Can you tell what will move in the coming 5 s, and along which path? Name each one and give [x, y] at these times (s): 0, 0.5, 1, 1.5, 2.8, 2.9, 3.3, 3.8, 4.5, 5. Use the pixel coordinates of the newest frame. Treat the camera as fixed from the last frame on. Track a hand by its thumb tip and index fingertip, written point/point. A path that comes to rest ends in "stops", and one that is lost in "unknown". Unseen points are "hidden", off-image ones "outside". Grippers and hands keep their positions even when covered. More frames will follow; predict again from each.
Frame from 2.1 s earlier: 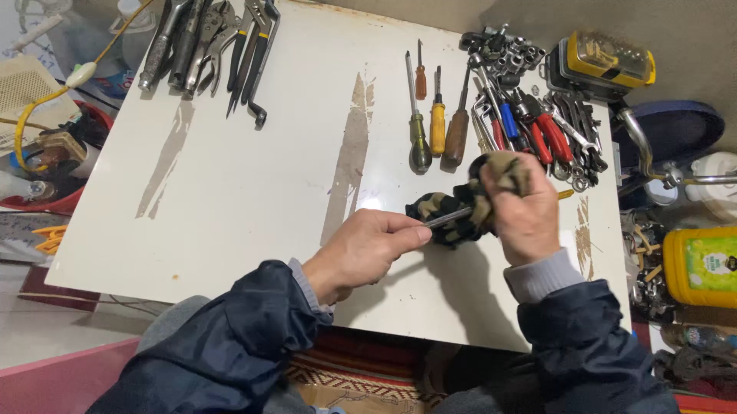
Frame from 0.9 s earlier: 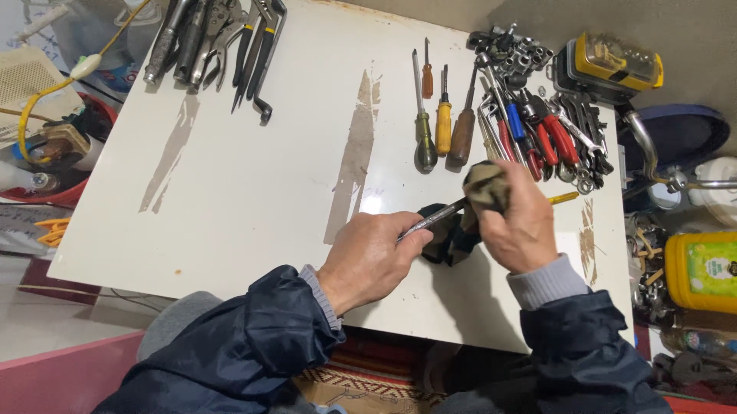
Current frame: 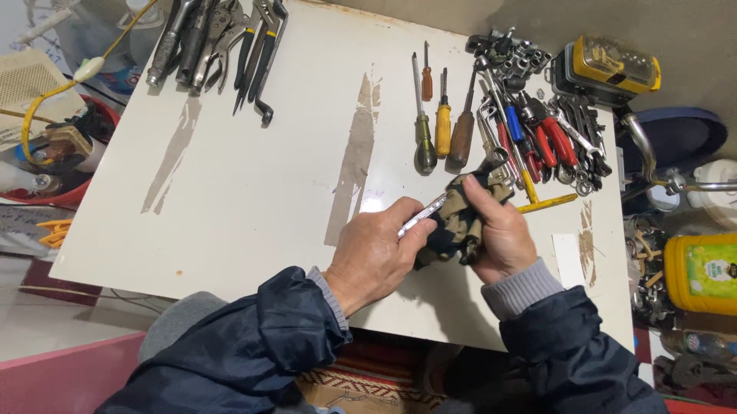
metal offset ring wrench: [424, 214] [456, 211] [464, 205] [444, 200] [416, 219] [421, 217] [404, 215] [394, 210] [388, 209] [385, 208]
camouflage cloth rag: [463, 219] [490, 213] [497, 213] [460, 221] [450, 222] [469, 217] [473, 206] [480, 207] [455, 222] [468, 213]
left hand: [427, 221]/[422, 219] [442, 230]/[444, 243] [447, 226]/[451, 240] [430, 199]/[436, 211] [427, 213]/[442, 213] [427, 217]/[440, 219] [430, 205]/[431, 216] [420, 199]/[423, 210] [424, 205]/[412, 209] [424, 203]/[420, 208]
right hand: [466, 182]/[457, 183] [502, 166]/[494, 171] [509, 167]/[509, 161] [460, 191]/[461, 188] [448, 186]/[464, 173] [471, 168]/[497, 156] [498, 173]/[503, 158] [516, 169]/[535, 150] [476, 197]/[466, 184] [504, 182]/[506, 158]

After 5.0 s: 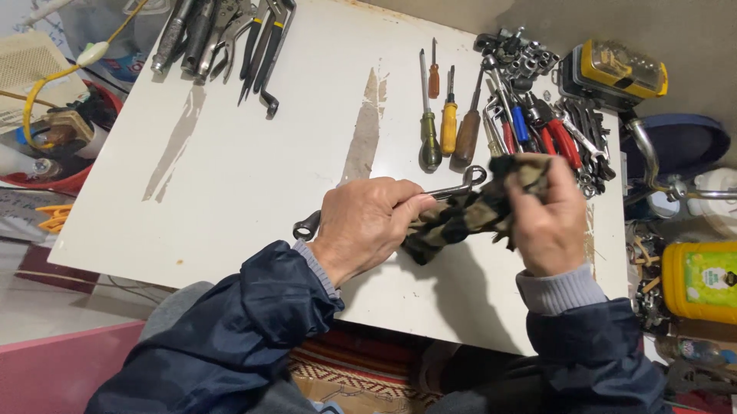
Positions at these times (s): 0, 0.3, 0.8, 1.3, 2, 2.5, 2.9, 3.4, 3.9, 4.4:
metal offset ring wrench: [391, 202] [397, 207] [400, 210] [392, 199] [385, 196] [394, 205] [400, 209] [401, 219] [397, 221] [392, 227]
camouflage cloth rag: [474, 210] [476, 206] [460, 226] [431, 226] [439, 208] [440, 200] [440, 221] [455, 243] [449, 253] [442, 254]
left hand: [431, 198]/[427, 203] [435, 207]/[424, 215] [438, 216]/[420, 216] [422, 187]/[422, 197] [420, 187]/[418, 196] [430, 205]/[415, 204] [434, 208]/[420, 208] [443, 220]/[426, 221] [437, 230]/[424, 229] [428, 236]/[415, 240]
right hand: [512, 180]/[515, 155] [508, 170]/[478, 157] [485, 176]/[474, 178] [456, 197]/[494, 156] [474, 203]/[472, 193] [467, 181]/[477, 171] [480, 171]/[471, 168] [483, 175]/[470, 184] [456, 198]/[449, 179] [441, 214]/[439, 201]

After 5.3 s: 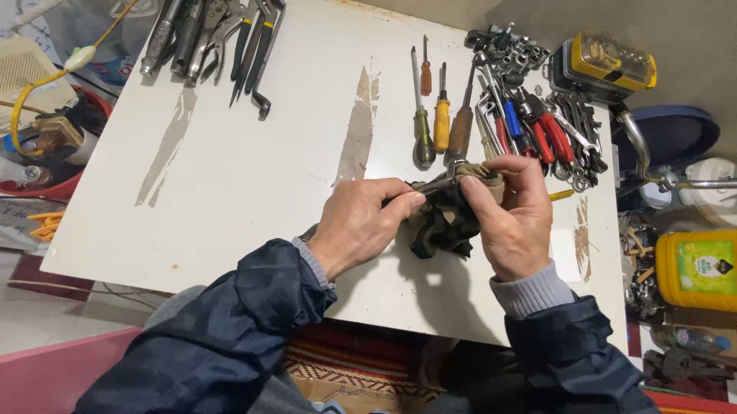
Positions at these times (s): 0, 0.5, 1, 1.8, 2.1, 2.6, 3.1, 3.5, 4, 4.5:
metal offset ring wrench: [387, 202] [383, 204] [380, 197] [380, 200] [382, 202] [382, 190] [388, 197] [395, 203] [398, 208] [402, 208]
camouflage cloth rag: [447, 213] [441, 218] [439, 220] [439, 222] [435, 220] [443, 217] [437, 229] [444, 221] [444, 226] [447, 233]
left hand: [415, 195]/[418, 204] [416, 195]/[412, 203] [414, 190]/[410, 200] [412, 189]/[411, 198] [415, 197]/[411, 206] [411, 173]/[415, 188] [420, 187]/[421, 198] [426, 179]/[431, 212] [418, 173]/[430, 210] [420, 178]/[434, 210]
right hand: [463, 180]/[484, 160] [463, 188]/[464, 169] [460, 200]/[460, 184] [460, 198]/[461, 183] [457, 188]/[460, 174] [483, 185]/[481, 171] [480, 189]/[467, 181] [489, 193]/[492, 173] [475, 194]/[482, 170] [483, 200]/[487, 173]

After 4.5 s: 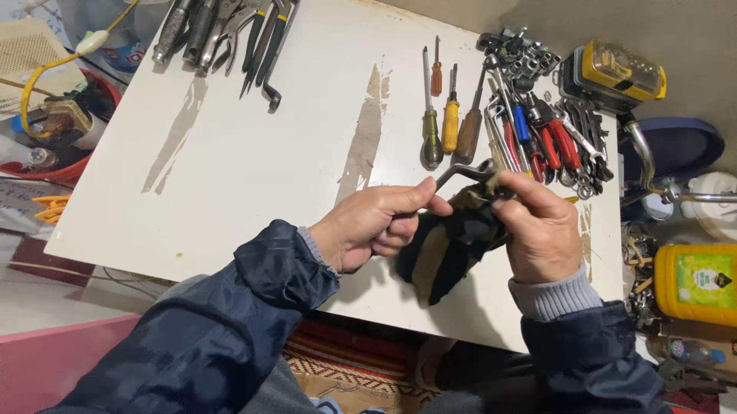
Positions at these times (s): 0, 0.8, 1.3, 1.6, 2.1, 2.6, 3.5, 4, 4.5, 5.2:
metal offset ring wrench: [412, 208] [411, 208] [412, 212] [411, 211] [400, 203] [397, 194] [391, 210] [403, 209] [414, 221] [435, 225]
camouflage cloth rag: [454, 235] [449, 206] [456, 232] [458, 230] [458, 223] [448, 234] [447, 238] [456, 223] [463, 225] [483, 215]
left hand: [433, 178]/[444, 212] [435, 186]/[445, 222] [442, 187]/[446, 214] [445, 186]/[445, 214] [439, 186]/[442, 197] [430, 182]/[433, 186] [435, 209]/[429, 207] [428, 202]/[435, 203] [444, 202]/[452, 223] [438, 233]/[432, 255]
right hand: [492, 204]/[497, 177] [484, 185]/[488, 153] [498, 174]/[489, 160] [497, 172]/[488, 160] [470, 188]/[478, 170] [459, 199]/[460, 187] [462, 185]/[458, 176] [487, 180]/[493, 154] [487, 184]/[497, 162] [520, 165]/[542, 159]

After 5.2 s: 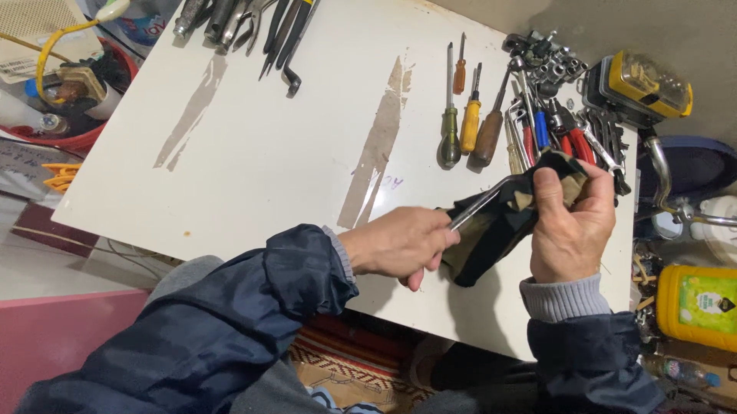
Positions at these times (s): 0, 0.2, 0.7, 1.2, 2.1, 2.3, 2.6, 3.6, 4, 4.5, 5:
metal offset ring wrench: [453, 225] [444, 205] [445, 221] [443, 223] [459, 202] [464, 207] [454, 203] [457, 210] [452, 207] [453, 208] [457, 211]
camouflage cloth rag: [501, 219] [495, 217] [483, 216] [478, 218] [451, 237] [478, 223] [470, 222] [486, 215] [464, 220] [464, 222] [480, 219]
left hand: [454, 234]/[446, 255] [446, 216]/[439, 235] [451, 232]/[457, 240] [458, 185]/[451, 238] [450, 170]/[433, 241] [460, 193]/[454, 238] [449, 200]/[467, 189] [453, 197]/[463, 210] [444, 192]/[454, 206] [445, 198]/[454, 210] [444, 205]/[453, 215]
right hand: [544, 171]/[567, 166] [541, 178]/[545, 168] [502, 178]/[529, 161] [502, 180]/[512, 170] [446, 216]/[451, 207] [494, 191]/[501, 180] [488, 184]/[500, 165] [508, 185]/[520, 170] [467, 201]/[473, 192] [474, 202]/[478, 192] [502, 192]/[505, 188]

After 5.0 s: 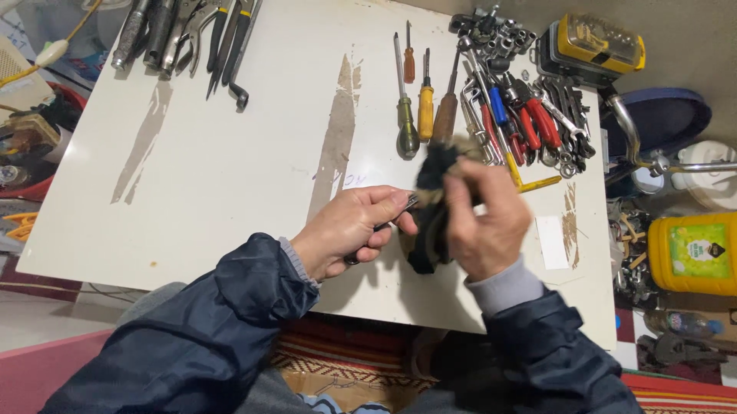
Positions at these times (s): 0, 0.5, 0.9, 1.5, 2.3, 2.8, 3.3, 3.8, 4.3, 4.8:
metal offset ring wrench: [413, 199] [412, 202] [418, 211] [416, 208] [406, 223] [407, 220] [411, 219] [406, 222] [427, 213] [424, 207]
camouflage cloth rag: [435, 204] [452, 202] [465, 196] [465, 196] [448, 214] [463, 206] [469, 212] [459, 216] [485, 202] [476, 185]
left hand: [397, 196]/[412, 204] [407, 201]/[422, 201] [413, 212]/[425, 211] [412, 209]/[425, 208] [415, 223]/[423, 219] [415, 217]/[426, 214] [416, 220]/[428, 213] [417, 227]/[422, 213] [416, 221]/[423, 232] [415, 203]/[425, 230]
right hand: [453, 174]/[454, 169] [481, 160]/[485, 155] [510, 142]/[517, 136] [497, 143]/[508, 133] [462, 178]/[482, 162] [471, 160]/[488, 154] [481, 168]/[498, 159] [465, 184]/[483, 164] [513, 149]/[505, 137] [522, 139]/[526, 129]

